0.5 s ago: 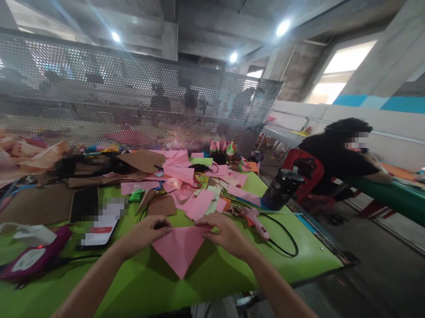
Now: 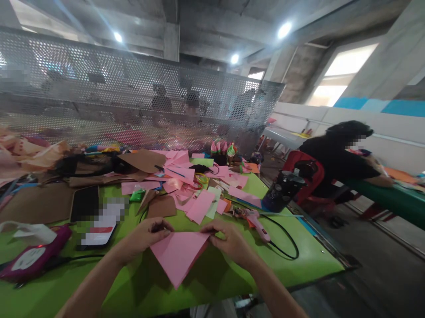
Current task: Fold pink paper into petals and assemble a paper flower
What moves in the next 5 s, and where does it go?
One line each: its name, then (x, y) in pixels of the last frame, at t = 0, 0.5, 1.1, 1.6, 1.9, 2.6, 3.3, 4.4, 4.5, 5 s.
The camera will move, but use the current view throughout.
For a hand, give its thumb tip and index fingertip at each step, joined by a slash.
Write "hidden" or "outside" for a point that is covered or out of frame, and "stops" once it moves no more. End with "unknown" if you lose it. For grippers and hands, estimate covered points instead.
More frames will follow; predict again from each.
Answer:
pink paper square: (178, 254) (187, 251) (185, 240) (171, 258) (173, 273) (179, 260) stops
left hand: (173, 231)/(173, 232) (175, 238)/(177, 239) (172, 237)/(172, 222) (157, 265)/(159, 238) (155, 288)/(163, 266) (155, 295)/(169, 285) (159, 260)/(157, 252) (156, 263)/(161, 258) (156, 262)/(161, 254) (150, 275)/(173, 262)
right hand: (212, 239)/(200, 233) (209, 229)/(209, 231) (213, 262)/(190, 241) outside/(181, 263) (198, 290)/(184, 279) (203, 270)/(200, 274) (202, 249)/(195, 251) (202, 251)/(194, 249) stops

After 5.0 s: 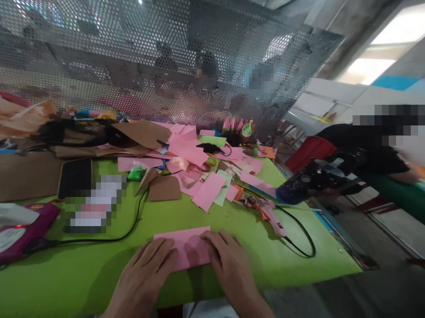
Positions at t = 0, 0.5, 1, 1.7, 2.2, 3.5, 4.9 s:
pink paper square: (184, 248) (183, 248) (185, 247) (183, 249) (176, 251) (178, 246) (190, 274)
left hand: (150, 266)/(177, 252) (173, 287)/(189, 259) (174, 295)/(187, 265) (143, 296)/(166, 269) (140, 295)/(154, 264) (147, 273)/(171, 230) (155, 299)/(192, 274)
right hand: (209, 242)/(200, 236) (210, 244)/(200, 236) (200, 288)/(188, 264) (216, 292)/(205, 267) (185, 264)/(180, 230) (190, 242)/(183, 254) (218, 279)/(200, 270)

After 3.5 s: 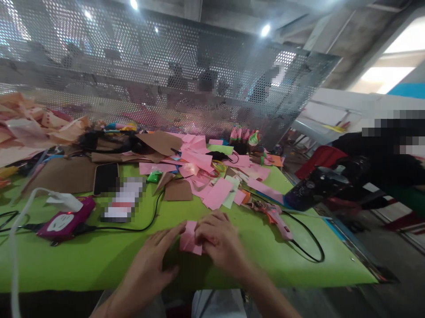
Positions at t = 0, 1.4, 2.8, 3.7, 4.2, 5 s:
pink paper square: (192, 238) (201, 265) (200, 241) stops
left hand: (165, 261)/(186, 224) (171, 285)/(204, 264) (178, 241)/(181, 232) (172, 241)/(187, 227) (187, 275)/(206, 251) (176, 277)/(192, 252)
right hand: (202, 235)/(196, 245) (227, 272)/(210, 262) (223, 241)/(214, 237) (221, 241)/(213, 232) (224, 240)/(215, 232) (222, 287)/(213, 259)

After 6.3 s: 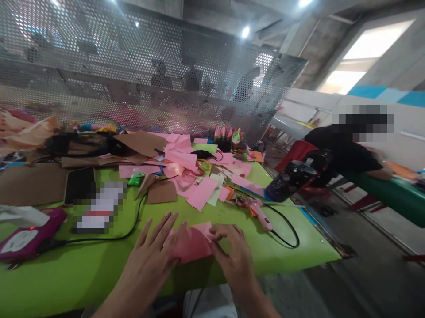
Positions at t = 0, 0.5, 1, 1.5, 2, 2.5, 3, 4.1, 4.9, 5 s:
pink paper square: (193, 243) (192, 252) (184, 262) (189, 260) (185, 258) (186, 238) (183, 240) (188, 239) (186, 241) (184, 241)
left hand: (175, 247)/(187, 224) (169, 250)/(181, 254) (140, 271)/(172, 256) (152, 272)/(173, 271) (143, 269)/(161, 261) (154, 247)/(154, 250) (146, 251)/(168, 232) (183, 275)/(195, 246) (156, 287)/(169, 253) (149, 291)/(163, 257)
right hand: (212, 238)/(215, 243) (218, 263)/(201, 255) (221, 264)/(207, 259) (211, 277)/(206, 275) (217, 257)/(200, 255) (206, 239)/(206, 242) (207, 240)/(199, 231) (210, 239)/(201, 226) (224, 272)/(213, 252) (222, 269)/(211, 249)

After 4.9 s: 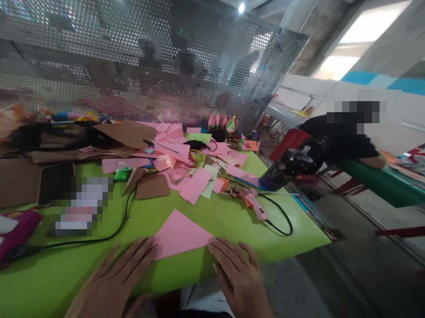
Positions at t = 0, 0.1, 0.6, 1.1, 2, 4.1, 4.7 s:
pink paper square: (179, 237) (177, 237) (174, 242) (181, 248) (188, 165) (187, 179) (189, 180)
left hand: (148, 286)/(161, 251) (141, 290)/(155, 255) (113, 299)/(130, 269) (157, 277)/(173, 254) (177, 170)/(173, 181) (174, 183)/(181, 181) (174, 187)/(177, 173)
right hand: (219, 265)/(207, 246) (217, 262)/(206, 243) (213, 258)/(203, 244) (209, 274)/(203, 256) (206, 159)/(206, 155) unknown

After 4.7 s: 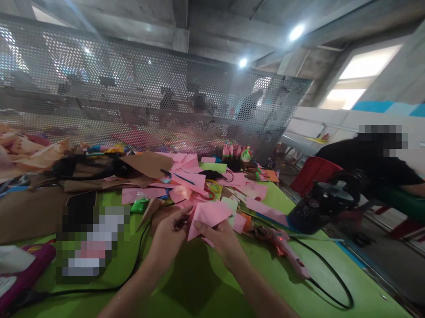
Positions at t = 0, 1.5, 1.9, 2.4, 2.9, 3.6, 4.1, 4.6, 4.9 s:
left hand: (190, 226)/(193, 207) (187, 218)/(189, 219) (193, 224)/(196, 215) (197, 224)/(199, 220) (191, 226)/(191, 232) (197, 229)/(200, 226) (199, 229)/(201, 223) stops
right hand: (194, 222)/(196, 214) (192, 229)/(191, 234) (193, 223)/(193, 229) (196, 223)/(196, 227) (194, 223)/(197, 233) (198, 216)/(204, 229) (198, 216)/(198, 222) (198, 215)/(199, 220) (198, 215)/(198, 218)

